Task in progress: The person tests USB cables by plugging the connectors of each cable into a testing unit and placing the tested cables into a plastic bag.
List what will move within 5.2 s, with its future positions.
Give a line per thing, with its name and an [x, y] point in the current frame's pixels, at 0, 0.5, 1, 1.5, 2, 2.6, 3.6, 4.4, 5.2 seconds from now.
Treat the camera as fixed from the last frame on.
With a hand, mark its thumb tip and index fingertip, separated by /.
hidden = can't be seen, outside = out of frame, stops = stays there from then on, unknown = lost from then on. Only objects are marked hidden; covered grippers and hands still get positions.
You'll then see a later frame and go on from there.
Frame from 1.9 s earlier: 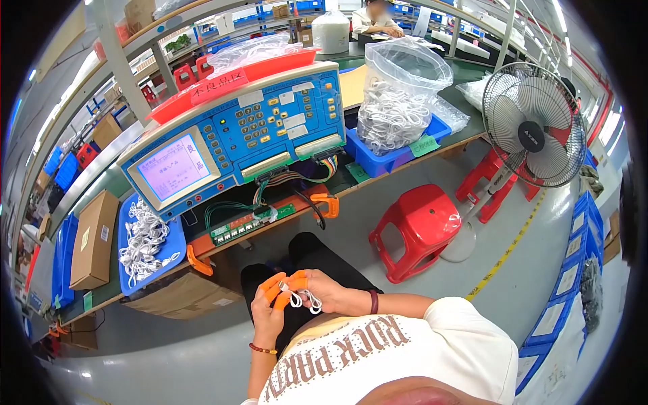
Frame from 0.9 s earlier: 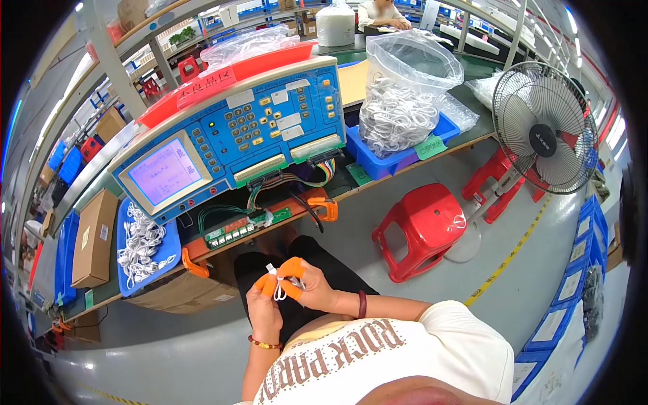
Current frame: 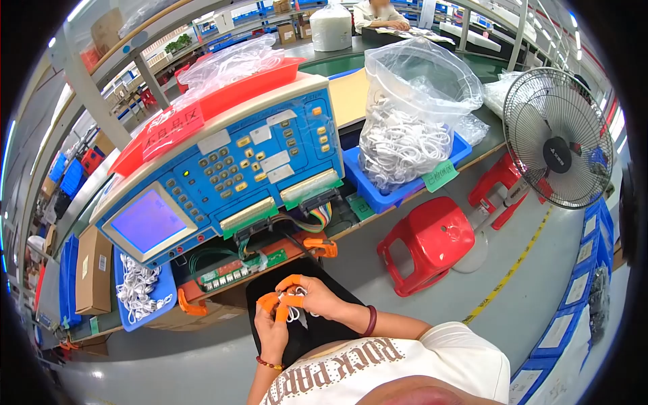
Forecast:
bunch of coiled white USB cables: [302, 295] [301, 292] [292, 312] [284, 320] [275, 310] [278, 299] [269, 308] stops
coiled white USB cable: [291, 310] [287, 310] [276, 321] [267, 307] [256, 295] [259, 303] [254, 291] [255, 289] [258, 288]
left hand: [284, 306]/[282, 297] [288, 302]/[282, 289] [270, 313]/[269, 307] [259, 301]/[259, 297] [247, 289]/[253, 283] [250, 294]/[248, 289] [243, 282]/[245, 283] [245, 282]/[246, 278] [246, 282]/[247, 278]
right hand: [284, 301]/[279, 291] [282, 295]/[284, 289] [267, 301]/[269, 298] [265, 298]/[267, 289] [260, 290]/[263, 281] [261, 295]/[265, 288] [255, 287]/[259, 278] [257, 280]/[258, 279] [256, 278]/[257, 280]

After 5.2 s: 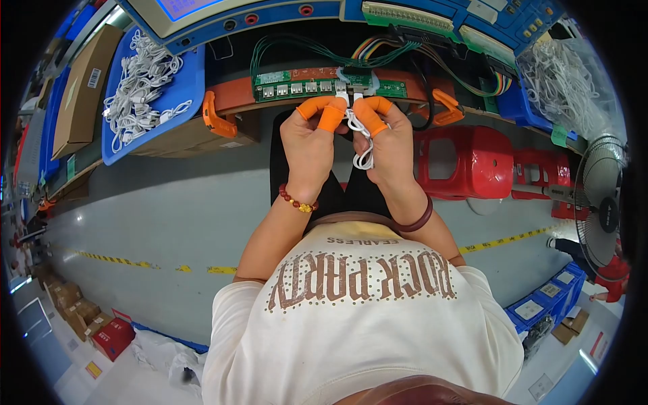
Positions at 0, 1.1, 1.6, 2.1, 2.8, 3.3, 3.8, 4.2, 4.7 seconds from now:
bunch of coiled white USB cables: [364, 155] [358, 155] [363, 180] [345, 197] [338, 175] [352, 159] [352, 175] [351, 171] [354, 160]
coiled white USB cable: [354, 119] [354, 121] [360, 150] hidden hidden hidden hidden hidden hidden
coiled white USB cable: hidden hidden hidden [146, 80] [289, 150] [327, 155] [326, 153] [337, 148] [347, 131]
left hand: [340, 105]/[340, 99] [340, 105]/[342, 101] [336, 143]/[332, 137] [151, 89]/[153, 82] [282, 134]/[261, 103] [318, 146]/[312, 131] [323, 153]/[317, 137] [330, 133]/[322, 125] [336, 114]/[335, 106]
right hand: [359, 105]/[356, 107] [357, 99]/[353, 102] [362, 128]/[353, 131] [322, 166]/[309, 152] [313, 141]/[308, 124] [331, 140]/[330, 127] [333, 141]/[331, 130] [345, 134]/[351, 127] [351, 119]/[362, 110]

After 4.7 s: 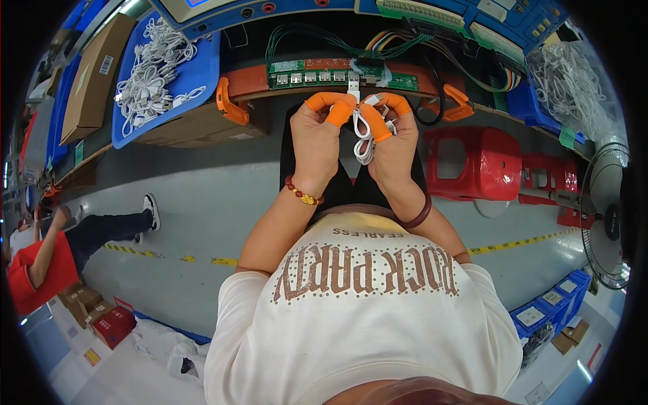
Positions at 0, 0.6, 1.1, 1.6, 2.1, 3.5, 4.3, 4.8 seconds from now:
bunch of coiled white USB cables: [366, 149] [378, 145] [382, 142] [376, 144] [377, 141] [353, 174] [345, 179] [330, 165]
coiled white USB cable: [359, 120] [361, 112] [370, 110] [369, 110] [369, 110] hidden hidden hidden
coiled white USB cable: hidden hidden hidden hidden hidden hidden [125, 69] [280, 115]
left hand: [349, 103]/[348, 96] [351, 95]/[349, 88] [349, 98]/[349, 93] [351, 97]/[352, 92] [351, 97]/[354, 92] [183, 99]/[180, 85] [134, 59]/[125, 62] [272, 127]/[262, 120]
right hand: [364, 108]/[374, 100] [372, 100]/[374, 94] [380, 90]/[374, 94] [377, 91]/[372, 96] [371, 88]/[368, 92] [334, 138]/[330, 134] [320, 144]/[315, 133] [304, 114]/[297, 106]

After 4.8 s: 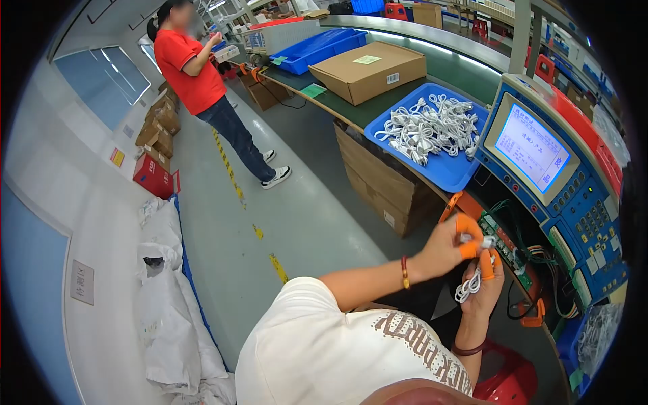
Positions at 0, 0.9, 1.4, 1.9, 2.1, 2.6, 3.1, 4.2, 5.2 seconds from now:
bunch of coiled white USB cables: [469, 287] [466, 292] [472, 294] [466, 298] [467, 298] [472, 297] [478, 292] [483, 300] [488, 299]
coiled white USB cable: [480, 242] [466, 266] [471, 270] [470, 271] [470, 269] [472, 271] [472, 272] [492, 275] [499, 274]
left hand: [478, 244]/[478, 237] [468, 258]/[471, 252] [472, 263]/[476, 254] [466, 270]/[474, 261] [466, 271]/[474, 256] [468, 272]/[477, 258] [468, 275]/[473, 263] [501, 267]/[503, 265] [500, 267]/[503, 264]
right hand: [485, 252]/[484, 246] [477, 268]/[483, 260] [480, 272]/[488, 265] [474, 272]/[477, 266] [478, 273]/[481, 267] [485, 274]/[490, 266] [478, 278]/[485, 268] [500, 280]/[507, 275] [511, 278]/[515, 275]

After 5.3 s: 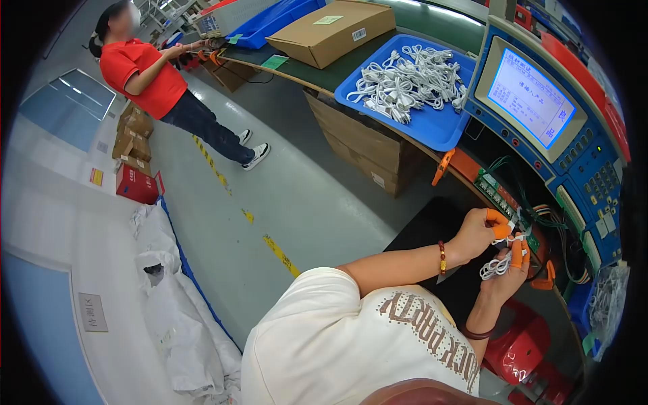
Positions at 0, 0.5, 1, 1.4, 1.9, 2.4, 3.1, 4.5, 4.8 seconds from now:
bunch of coiled white USB cables: [495, 267] [501, 274] [501, 270] [498, 272] [498, 269] [500, 264] [500, 262] [481, 278] [481, 280]
coiled white USB cable: hidden hidden hidden hidden hidden hidden [411, 83] [476, 248] [477, 249]
left hand: [505, 231]/[508, 228] [508, 230]/[510, 224] [508, 230]/[510, 221] [509, 230]/[511, 222] [509, 229]/[512, 224] [481, 199]/[484, 189] [402, 91]/[412, 82] [475, 243]/[480, 236] [477, 244]/[480, 236]
right hand: [518, 242]/[521, 236] [518, 245]/[515, 241] [518, 239]/[515, 236] [514, 240]/[511, 239] [522, 241]/[518, 237] [520, 234]/[516, 229] [517, 230]/[511, 232] [485, 247]/[489, 237] [487, 248]/[490, 241]

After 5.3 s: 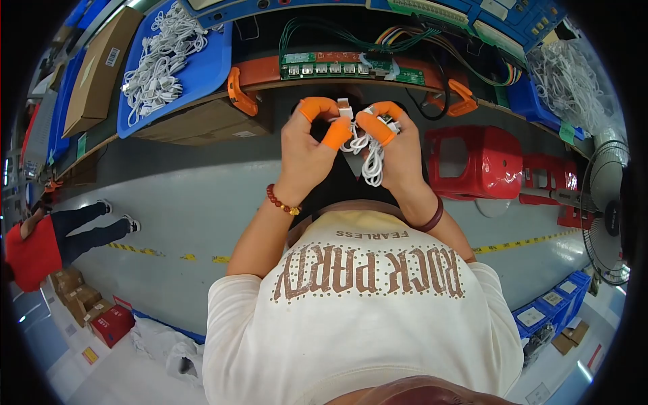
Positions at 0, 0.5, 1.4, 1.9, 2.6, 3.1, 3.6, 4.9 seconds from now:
bunch of coiled white USB cables: [374, 162] [388, 144] [377, 136] [378, 140] [378, 137] [392, 139] [389, 144] [380, 155]
coiled white USB cable: [353, 136] [365, 111] [372, 107] [370, 111] [371, 106] stops
left hand: [349, 125]/[342, 114] [358, 95]/[361, 91] [369, 95]/[364, 81] unknown
right hand: [363, 118]/[368, 114] [378, 103]/[384, 95] [383, 88]/[390, 83] [380, 93]/[387, 89] [382, 91]/[389, 87] [384, 92]/[384, 87] [381, 95]/[377, 95] [372, 81]/[370, 84]

